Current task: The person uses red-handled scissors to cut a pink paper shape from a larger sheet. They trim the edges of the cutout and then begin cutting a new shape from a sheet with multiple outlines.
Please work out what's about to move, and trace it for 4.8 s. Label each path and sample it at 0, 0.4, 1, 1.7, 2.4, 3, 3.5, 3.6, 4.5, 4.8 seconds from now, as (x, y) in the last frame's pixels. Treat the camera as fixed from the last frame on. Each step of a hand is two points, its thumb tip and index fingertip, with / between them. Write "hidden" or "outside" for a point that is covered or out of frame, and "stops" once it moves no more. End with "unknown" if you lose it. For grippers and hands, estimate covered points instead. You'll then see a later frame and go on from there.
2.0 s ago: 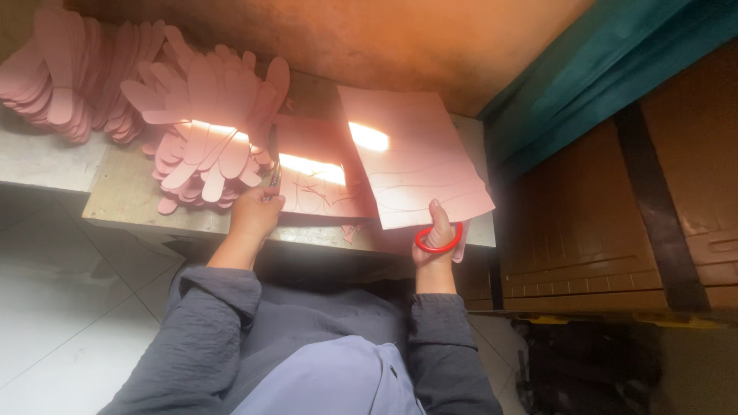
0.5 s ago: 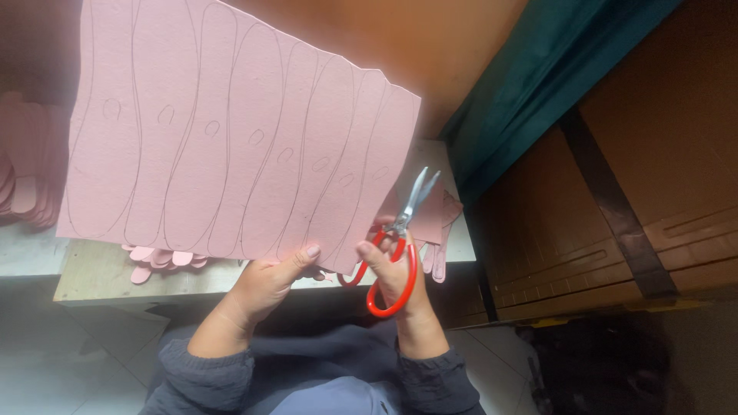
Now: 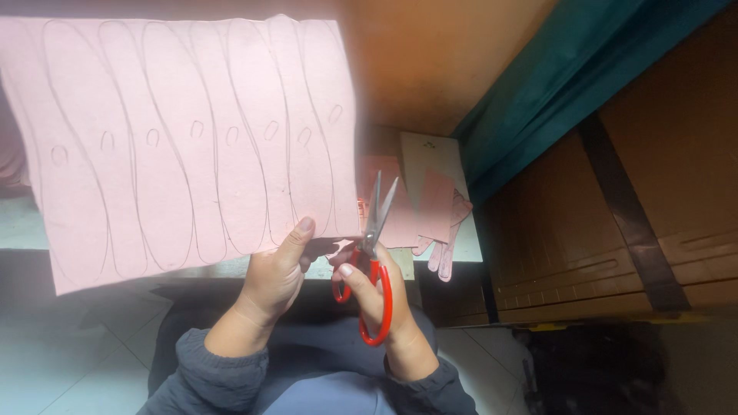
pink sheet with drawn outlines: (196, 144) (152, 196) (172, 237) (171, 245) (176, 246) (175, 249) (174, 246) (174, 246) (191, 181) (198, 171)
red-handled scissors: (368, 254) (352, 265) (359, 265) (363, 263) (361, 264) (360, 264) (359, 262) (359, 262) (374, 268) (376, 271)
left hand: (307, 220)/(323, 202) (305, 232)/(341, 232) (337, 246)/(367, 231) (339, 248)/(369, 231) (339, 247)/(371, 232) (338, 246)/(366, 232) (335, 246)/(366, 232) (335, 246)/(366, 232) (329, 237)/(365, 241) (329, 240)/(361, 246)
right hand: (348, 268)/(348, 238) (339, 287)/(329, 251) (349, 272)/(343, 244) (350, 275)/(346, 230) (352, 274)/(343, 237) (350, 273)/(341, 243) (350, 269)/(340, 247) (350, 269)/(342, 246) (363, 283)/(353, 260) (365, 286)/(356, 262)

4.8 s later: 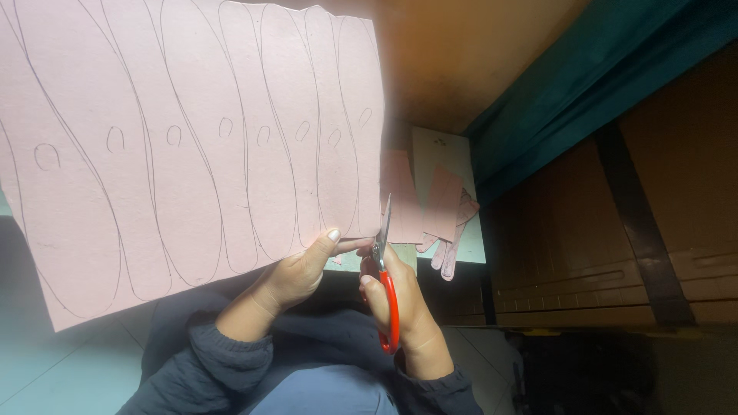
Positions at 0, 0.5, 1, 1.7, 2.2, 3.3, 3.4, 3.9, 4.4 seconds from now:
pink sheet with drawn outlines: (205, 150) (201, 149) (217, 139) (222, 141) (223, 140) (250, 149) (252, 151) (251, 154) (259, 158)
left hand: (334, 231)/(366, 239) (330, 229)/(361, 236) (332, 234)/(362, 244) (328, 237)/(343, 265) (324, 237)/(336, 265) (330, 246)/(336, 277) (334, 249)/(338, 280) stops
right hand: (367, 279)/(360, 255) (368, 278)/(356, 258) (366, 276)/(357, 259) (359, 270)/(353, 257) (359, 266)/(348, 260) (364, 262)/(358, 247) (366, 262)/(360, 240) (366, 254)/(357, 243) (362, 256)/(364, 237)

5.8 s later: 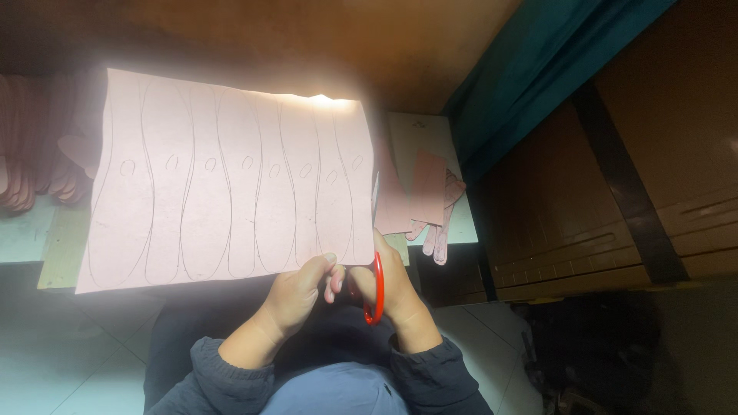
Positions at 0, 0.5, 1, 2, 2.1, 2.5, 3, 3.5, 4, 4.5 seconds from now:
pink sheet with drawn outlines: (234, 184) (223, 179) (228, 190) (231, 202) (242, 198) (243, 201) (253, 199) (240, 181) (251, 160) (282, 167)
red-handled scissors: (376, 256) (372, 255) (373, 263) (370, 265) (377, 263) (375, 268) (382, 243) (408, 215) (418, 216) (443, 224)
left hand: (329, 255)/(338, 282) (323, 254)/(333, 281) (329, 258)/(337, 288) (329, 262)/(336, 284) (333, 266)/(338, 290) (335, 266)/(341, 288) (336, 270)/(342, 295) (308, 288)/(301, 314) (300, 272)/(307, 241) (295, 283)/(301, 245)
right hand: (355, 259)/(347, 233) (354, 260)/(351, 242) (360, 262)/(351, 241) (357, 253)/(347, 252) (357, 248)/(349, 244) (359, 251)/(349, 253) (369, 244)/(367, 238) (381, 201)/(377, 188) (380, 214)/(392, 208) (415, 219)/(418, 194)

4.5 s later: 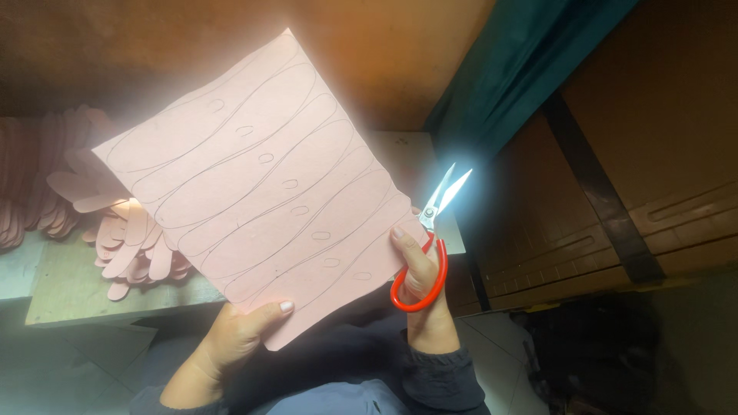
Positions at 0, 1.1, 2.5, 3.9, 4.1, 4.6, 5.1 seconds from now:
pink sheet with drawn outlines: (268, 190) (260, 166) (308, 201) (324, 188) (324, 183) (255, 148) (269, 157)
red-handled scissors: (427, 236) (400, 252) (433, 228) (412, 274) (412, 277) (378, 261) (339, 298)
left hand: (285, 304)/(290, 266) (297, 292)/(306, 286) (322, 321)/(341, 313) (313, 271)/(312, 242) (319, 272)/(317, 237) (276, 237)/(273, 216) (270, 249)/(271, 228)
right hand: (399, 233)/(402, 208) (374, 255)/(378, 230) (401, 215)/(408, 193) (384, 238)/(389, 211) (384, 239)/(393, 209) (357, 264)/(361, 246) (323, 319)/(314, 279)

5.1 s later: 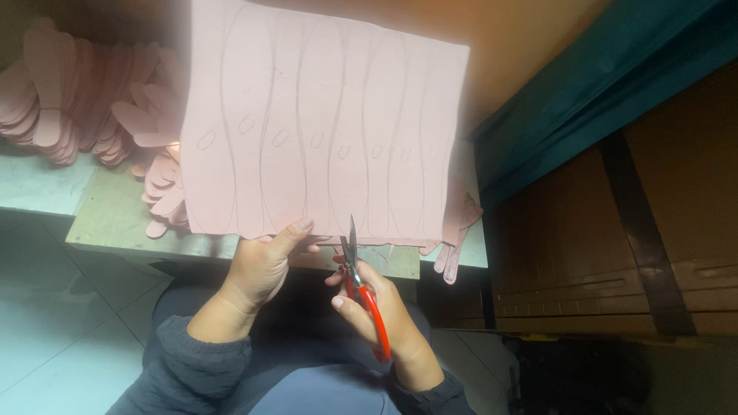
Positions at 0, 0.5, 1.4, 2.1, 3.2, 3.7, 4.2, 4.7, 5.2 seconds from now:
pink sheet with drawn outlines: (323, 133) (309, 134) (291, 150) (256, 166) (294, 149) (303, 154) (300, 155) (307, 164) (304, 166)
red-handled scissors: (357, 285) (361, 278) (364, 274) (360, 274) (368, 281) (373, 281) (370, 283) stops
left hand: (304, 222)/(307, 202) (310, 228)/(326, 213) (330, 250)/(359, 246) (342, 264)/(368, 247) (316, 258)/(336, 252) (321, 257)/(338, 248) (316, 255)/(333, 245) (311, 261)/(328, 254) (312, 261)/(331, 259)
right hand: (340, 301)/(337, 261) (341, 293)/(339, 256) (349, 285)/(340, 261) (349, 277)/(341, 259) (356, 294)/(348, 265) (362, 290)/(350, 270) (359, 291)/(347, 280) (360, 289)/(346, 277) (359, 289)/(345, 283)

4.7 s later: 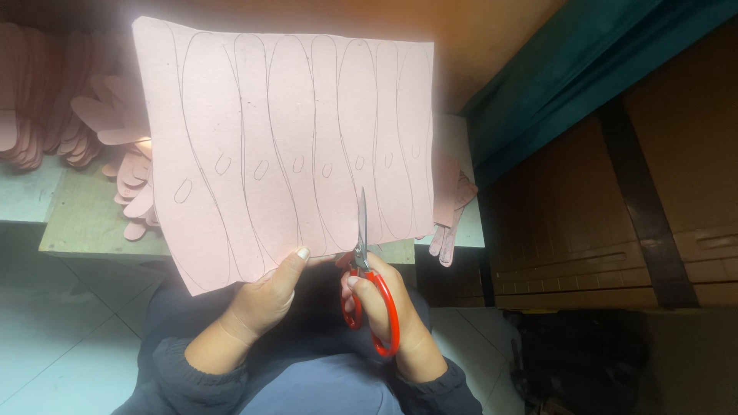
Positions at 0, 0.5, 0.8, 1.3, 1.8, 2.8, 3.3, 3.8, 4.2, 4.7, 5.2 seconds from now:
pink sheet with drawn outlines: (291, 152) (287, 154) (284, 155) (288, 157) (287, 166) (288, 169) (280, 168) (286, 172) (280, 176) (281, 184) (277, 175)
red-handled scissors: (362, 269) (361, 268) (359, 266) (343, 281) (343, 268) (343, 270) (338, 266) (343, 273) (342, 276) (346, 279) (354, 276)
left hand: (303, 254)/(320, 244) (304, 253)/(324, 250) (303, 246)/(312, 237) (293, 242)/(308, 240) (294, 243)/(296, 286) (293, 248)/(288, 293) (288, 246)/(290, 288) (283, 248)/(279, 291) (284, 257)/(276, 300) (287, 262)/(280, 299) (281, 257)/(273, 296)
right hand: (354, 278)/(340, 267) (354, 279)/(340, 273) (352, 276)/(338, 269) (344, 288)/(317, 280) (340, 273)/(325, 285) (340, 279)/(323, 285) (333, 276)/(315, 274) (340, 278)/(318, 278) (337, 280)/(319, 286) (336, 287)/(320, 290) (351, 289)/(327, 287)

